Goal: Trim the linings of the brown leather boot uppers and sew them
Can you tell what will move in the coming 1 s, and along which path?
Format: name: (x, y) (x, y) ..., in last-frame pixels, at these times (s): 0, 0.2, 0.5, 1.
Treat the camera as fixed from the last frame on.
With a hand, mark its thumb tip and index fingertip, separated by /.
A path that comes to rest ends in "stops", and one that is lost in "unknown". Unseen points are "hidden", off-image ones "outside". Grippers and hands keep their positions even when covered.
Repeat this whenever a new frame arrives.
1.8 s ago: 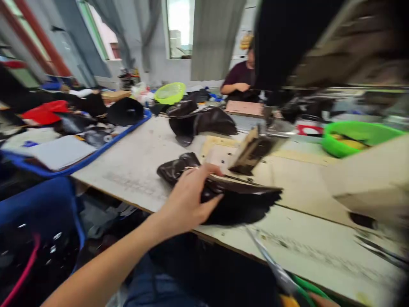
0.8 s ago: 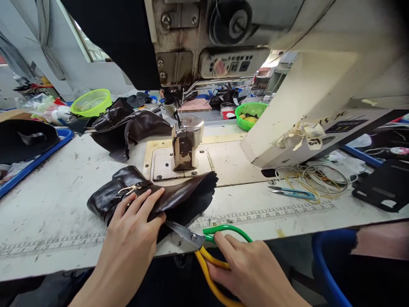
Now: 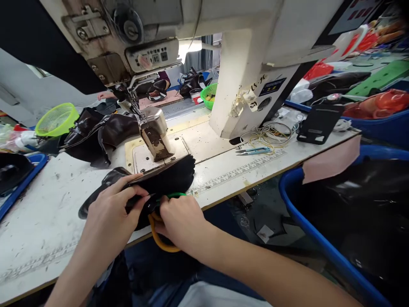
scissors with green and yellow handles: (155, 209) (154, 209) (178, 200) (173, 198)
left hand: (139, 197)/(142, 201) (135, 222)/(134, 223) (136, 218)/(139, 214) (136, 211)/(135, 226)
right hand: (157, 221)/(168, 212) (160, 220)/(170, 210) (189, 207)/(194, 199) (188, 200)/(186, 188)

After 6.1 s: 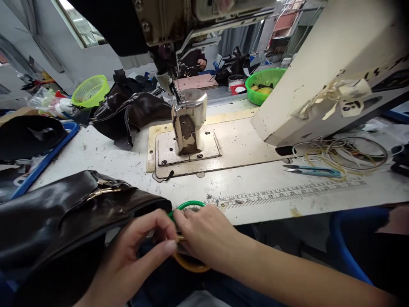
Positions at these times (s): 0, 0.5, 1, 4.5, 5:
scissors with green and yellow handles: (179, 229) (171, 220) (175, 206) hidden hidden
brown leather boot upper with buckle: (80, 217) (73, 187) (116, 157) hidden (112, 240)
left hand: (179, 243)/(178, 254) (78, 220)/(89, 215) (117, 187)/(129, 204) unknown
right hand: (176, 239)/(182, 227) (186, 233)/(195, 228) (185, 222)/(188, 218) unknown

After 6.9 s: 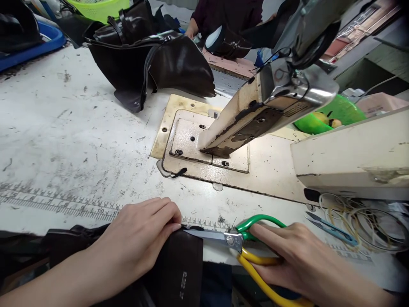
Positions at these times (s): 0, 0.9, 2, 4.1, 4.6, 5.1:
scissors with green and yellow handles: (234, 240) (219, 235) (203, 227) hidden hidden hidden
brown leather boot upper with buckle: (137, 269) (126, 297) outside hidden hidden hidden
brown leather boot upper with buckle: (16, 30) (16, 30) (16, 30) outside (123, 137) (169, 183)
thin dark strip of lining: (193, 228) (188, 221) (142, 163) hidden hidden hidden
left hand: (174, 221)/(173, 230) (179, 217)/(174, 224) (147, 170)/(145, 171) unknown
right hand: (252, 250)/(265, 257) (230, 249)/(253, 250) (217, 247)/(232, 247) unknown

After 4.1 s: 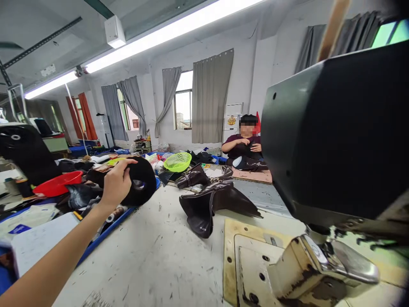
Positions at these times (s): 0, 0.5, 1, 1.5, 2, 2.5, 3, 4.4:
brown leather boot upper with buckle: (135, 181) (222, 302) outside outside outside outside outside outside
left hand: (135, 171)/(138, 166) outside/(260, 286) outside outside outside outside outside outside

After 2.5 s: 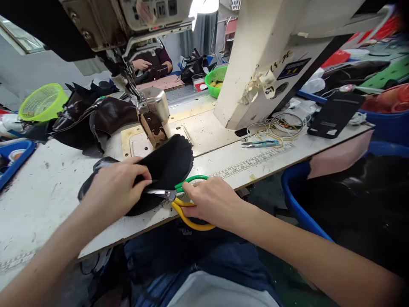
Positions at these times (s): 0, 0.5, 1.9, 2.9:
scissors with green and yellow handles: (171, 195) (159, 195) (169, 186) (169, 190)
brown leather boot upper with buckle: (142, 177) (144, 178) (136, 171) (136, 172)
left hand: (147, 180)/(148, 186) (151, 175)/(146, 177) (129, 192)/(133, 190) (132, 194)/(132, 202)
right hand: (184, 208)/(194, 198) (165, 207)/(176, 197) (188, 184)/(189, 181) (183, 192)/(188, 186)

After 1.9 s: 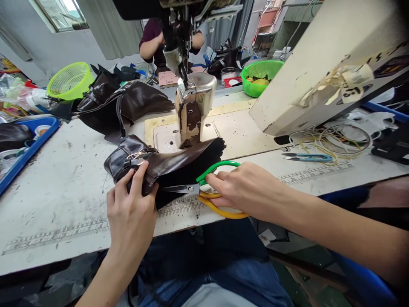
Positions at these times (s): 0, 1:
left hand: (152, 190)/(155, 187) (155, 193)/(152, 200)
right hand: (217, 191)/(220, 188) (210, 199)/(218, 193)

